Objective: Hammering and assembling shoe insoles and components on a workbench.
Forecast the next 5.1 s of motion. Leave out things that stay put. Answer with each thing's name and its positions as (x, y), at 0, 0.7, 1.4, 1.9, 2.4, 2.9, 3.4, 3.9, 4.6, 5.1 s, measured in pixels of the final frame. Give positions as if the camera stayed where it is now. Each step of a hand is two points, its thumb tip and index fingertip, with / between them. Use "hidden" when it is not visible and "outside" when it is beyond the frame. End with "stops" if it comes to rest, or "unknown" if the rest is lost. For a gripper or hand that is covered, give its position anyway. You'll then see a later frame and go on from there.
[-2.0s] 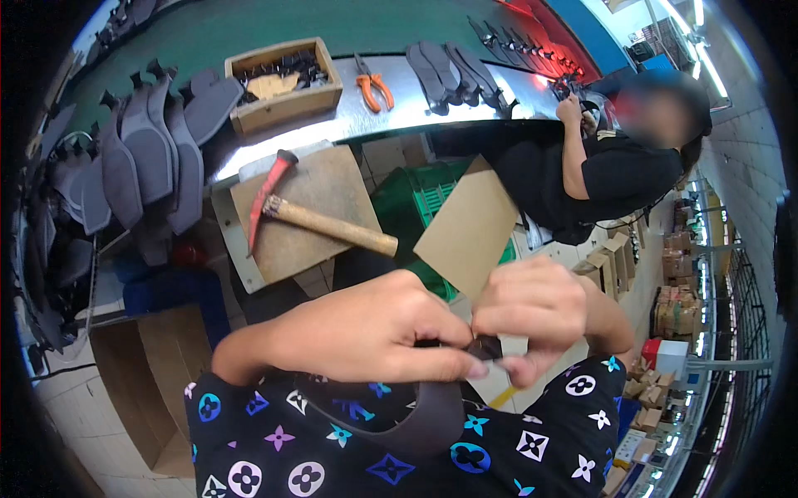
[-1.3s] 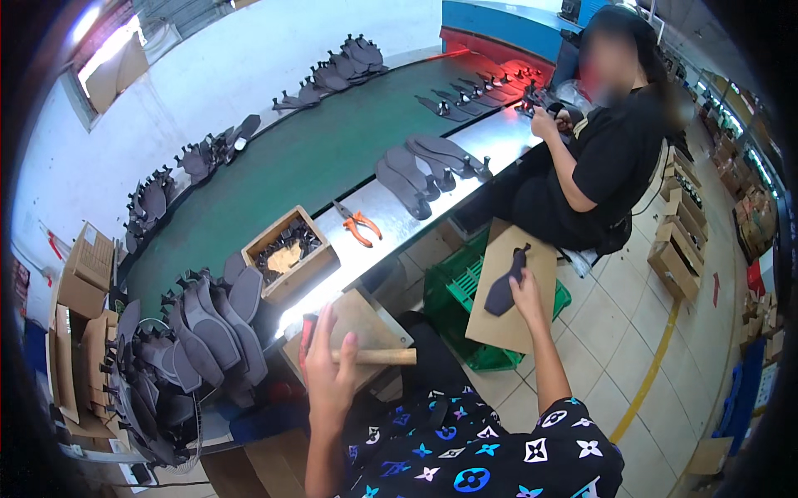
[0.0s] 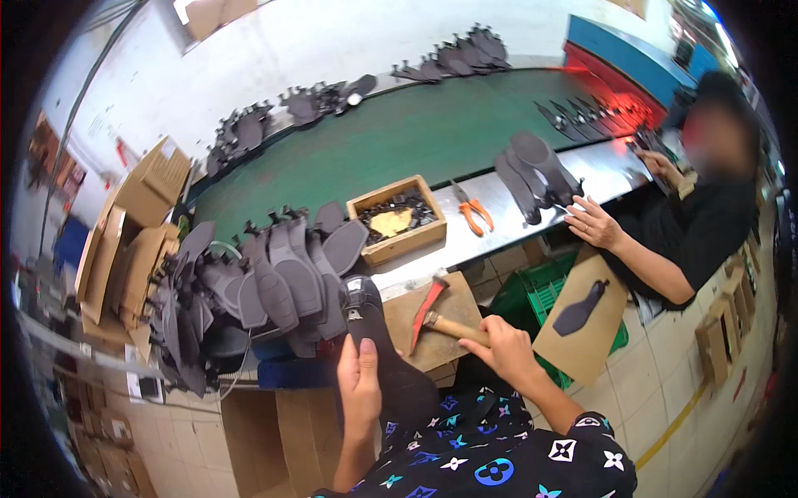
red-headed hammer with wooden handle: (446, 326) (563, 336) (547, 338) (549, 343) (562, 335) (540, 266) (511, 308) (461, 244) (418, 294) (470, 302)
dark grey heeled shoe sole: (378, 349) (433, 352) (433, 352) (433, 352) (433, 352) (433, 352) (433, 352) (429, 348) (453, 351) (451, 351)
small black heel tip: hidden hidden hidden hidden hidden (443, 313) (438, 338) (434, 277) (426, 289) (421, 296)
left hand: (365, 340)/(378, 330) (408, 208)/(400, 202) (385, 201)/(377, 190) (417, 204)/(412, 184) (379, 208)/(380, 202) (430, 323)/(447, 325) (435, 346)/(439, 352) (426, 290)/(411, 273) (419, 306)/(417, 291) (420, 305)/(417, 290)
right hand: (464, 344)/(487, 331) (543, 343)/(540, 360) (527, 341)/(529, 356) (528, 348)/(532, 361) (534, 337)/(534, 349) (481, 294)/(476, 277) (446, 355)/(444, 327) (446, 284)/(442, 277) (437, 302)/(425, 289) (466, 332)/(464, 305)

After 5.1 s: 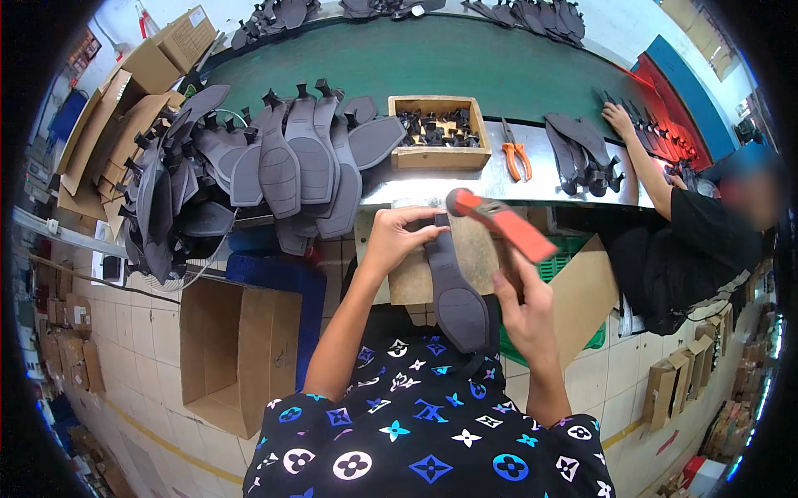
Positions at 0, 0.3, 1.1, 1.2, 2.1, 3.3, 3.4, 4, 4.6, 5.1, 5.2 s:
red-headed hammer with wooden handle: (501, 243) (567, 293) (526, 246) (479, 233) (442, 264) (442, 264) (442, 264) (442, 264) (451, 272) (493, 278) (480, 255)
dark grey heeled shoe sole: (454, 289) (453, 289) (458, 318) (456, 353) (427, 431) (582, 131) (581, 129) (560, 131) hidden hidden hidden
dark grey heeled shoe sole: hidden hidden hidden hidden hidden hidden hidden (628, 140) (437, 281) (412, 273) (384, 272)
worn brown square pad: (439, 259) (439, 259) (439, 259) (439, 259) (439, 259) (439, 259) (439, 259) (439, 259) (439, 259) (463, 278) (455, 266)
small black heel tip: (441, 220) (439, 221) (451, 252) (459, 283) (499, 412) hidden hidden hidden hidden hidden hidden
left hand: (438, 230)/(438, 212) (439, 239)/(421, 191) (447, 267)/(453, 255) (457, 304)/(466, 293) (475, 431)/(472, 429) (254, 152)/(221, 143) (253, 150)/(218, 140) (295, 159)/(265, 138) (411, 240)/(406, 213) (390, 210)/(410, 210) (336, 222)/(376, 212)
right hand: (490, 273)/(496, 243) (518, 303)/(523, 263) (521, 264)/(528, 241) (495, 257)/(503, 228) (499, 426)/(495, 386) (601, 140)/(613, 140) (599, 134)/(611, 135) (637, 162)/(641, 154) (477, 297)/(483, 254) (511, 309)/(512, 283) (504, 293)/(503, 265)

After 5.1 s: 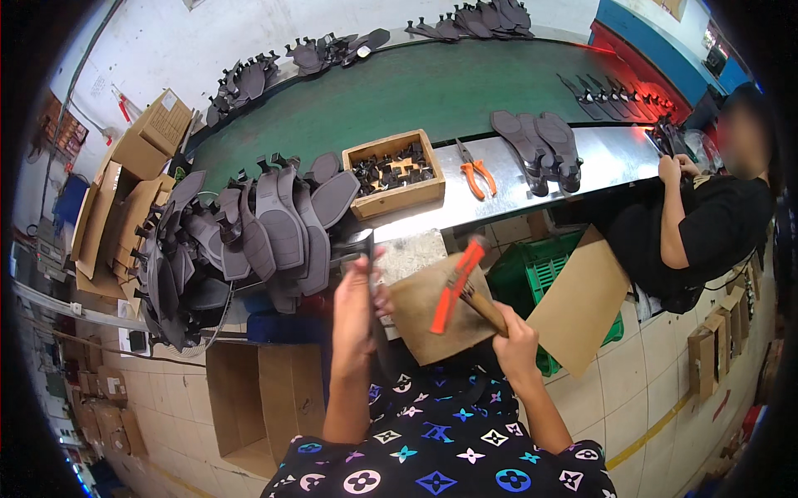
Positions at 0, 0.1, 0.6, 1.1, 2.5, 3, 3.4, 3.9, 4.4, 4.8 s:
red-headed hammer with wooden handle: (476, 301) (456, 282) (434, 240) (458, 240) (562, 273) (511, 197) (450, 207) (400, 241) (393, 250) (451, 245)
dark grey heeled shoe sole: (375, 317) (345, 321) (360, 350) (363, 352) (392, 327) (392, 327) (392, 327) (407, 317) (418, 318) (417, 316)
worn brown square pad: (443, 309) (429, 300) (408, 302) (408, 287) (410, 279) stops
small black heel tip: hidden hidden hidden hidden hidden (430, 223) (415, 250) (409, 248) (405, 247) (402, 246)
left hand: (350, 263)/(376, 256) (303, 284)/(345, 265) (376, 329)/(372, 333) (379, 325)/(379, 321) (401, 166)/(395, 164) (406, 252)/(406, 242) (391, 267)/(382, 251) (401, 257)/(394, 246) (402, 257)/(394, 243) (402, 256)/(404, 241)
right hand: (503, 327)/(497, 302) (490, 313)/(481, 287) (459, 286)/(461, 270) (467, 284)/(485, 260) (528, 278)/(519, 286) (457, 231)/(455, 222) (426, 257)/(422, 250) (404, 255)/(396, 238) (411, 259)/(397, 240) (445, 280)/(447, 252)

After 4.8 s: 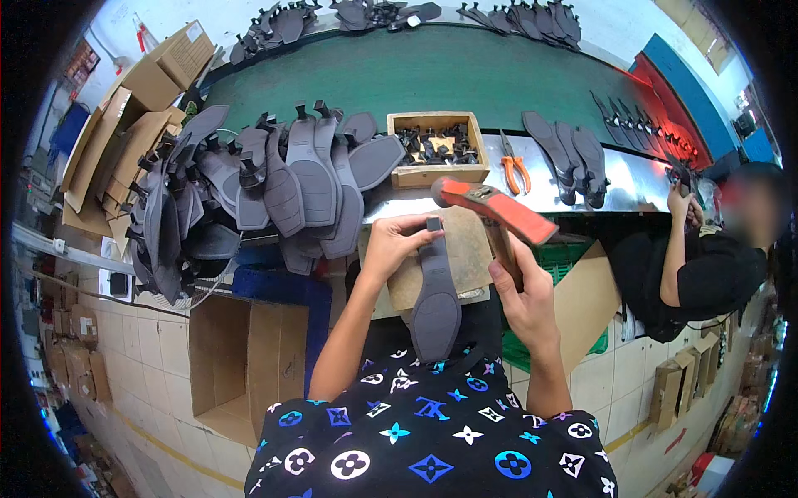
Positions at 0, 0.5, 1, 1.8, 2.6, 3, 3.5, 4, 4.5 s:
red-headed hammer with wooden handle: (496, 234) (467, 249) (503, 255) (452, 264) (452, 264) (452, 264) (452, 264) (452, 264) (540, 328)
dark grey heeled shoe sole: (436, 296) (436, 299) (440, 300) (465, 420) (479, 323) (575, 150) hidden hidden hidden
dark grey heeled shoe sole: hidden hidden hidden hidden hidden hidden (618, 126) (434, 253) (436, 281)
small black heel tip: (434, 224) (434, 230) (433, 236) (492, 344) hidden hidden hidden hidden hidden
left hand: (432, 234)/(436, 219) (435, 246)/(404, 186) (434, 250)/(435, 232) (488, 361)/(502, 361) (468, 320)/(475, 300) (256, 166)/(245, 152) (275, 165)/(247, 139) (435, 233)/(423, 210) (429, 203)/(421, 181)
right hand: (485, 267)/(491, 241) (484, 279)/(487, 251) (499, 274)/(503, 250) (516, 341)/(466, 345) (545, 270)/(541, 248) (600, 198)/(604, 189) (627, 149)/(630, 137) (460, 257)/(492, 202) (528, 329)/(534, 338)

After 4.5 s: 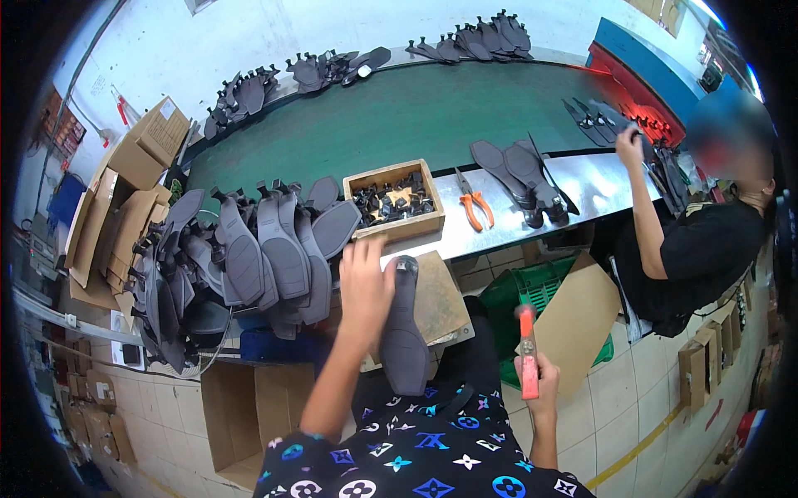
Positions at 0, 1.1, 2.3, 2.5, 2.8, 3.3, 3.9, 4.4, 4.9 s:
red-headed hammer with wooden handle: (529, 355) (483, 265) (410, 275) (452, 286) (500, 307) (430, 309) (424, 313) stops
dark grey heeled shoe sole: (403, 330) (403, 330) (420, 347) (422, 346) (422, 346) (420, 346) (423, 429) (435, 456) (571, 363)
small black heel tip: hidden (431, 298) (406, 282) (404, 280) (404, 281) (408, 314) (415, 372) (435, 400) hidden
left hand: (393, 258)/(381, 239) (405, 314)/(418, 301) (400, 290)/(400, 276) (402, 290)/(403, 274) (406, 296)/(394, 260) (406, 300)/(398, 266) (417, 394)/(417, 399) (428, 421)/(433, 401) (400, 343)/(416, 303)
right hand: (515, 358)/(524, 366) (442, 304)/(438, 294) (417, 295)/(417, 280) (444, 318)/(445, 294) (466, 329)/(469, 286) (442, 335)/(444, 304) (427, 359)/(412, 330) (424, 422)/(408, 384) (617, 312)/(622, 296)

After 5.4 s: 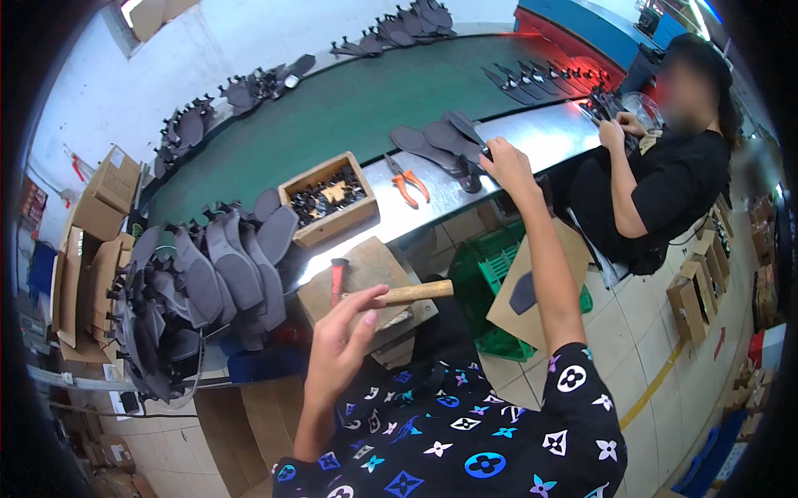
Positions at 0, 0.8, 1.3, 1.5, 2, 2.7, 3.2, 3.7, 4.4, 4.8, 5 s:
red-headed hammer with wooden handle: (374, 299) (388, 301) (505, 312) (490, 298) (432, 220) (352, 245) (346, 271) (361, 287) (392, 281) (341, 319) (330, 324)
dark grey heeled shoe sole: (466, 132) (335, 329) (351, 323) (351, 323) (351, 323) (379, 331) (385, 335) (381, 335) (388, 335) (406, 422) (406, 448)
small black heel tip: hidden hidden hidden hidden (380, 244) (347, 265) (350, 268) (352, 271) (366, 318) (381, 365) (392, 390)
left hand: (372, 317)/(378, 291) (307, 300)/(307, 285) (318, 201)/(315, 198) (321, 190)/(317, 189) (369, 256)/(363, 248) (353, 275)/(345, 264) (356, 282)/(346, 273) (356, 285)/(350, 265) (359, 292)/(354, 273) (379, 385)/(388, 401) (386, 408)/(405, 410)
right hand: (482, 156)/(493, 148) (410, 317)/(416, 278) (483, 320)/(483, 330) (472, 300)/(469, 308) (391, 253)/(390, 239) (356, 268)/(354, 257) (368, 279)/(360, 266) (388, 310)/(380, 284) (399, 303)/(392, 286) (386, 320)/(377, 302) (405, 399)/(378, 374)

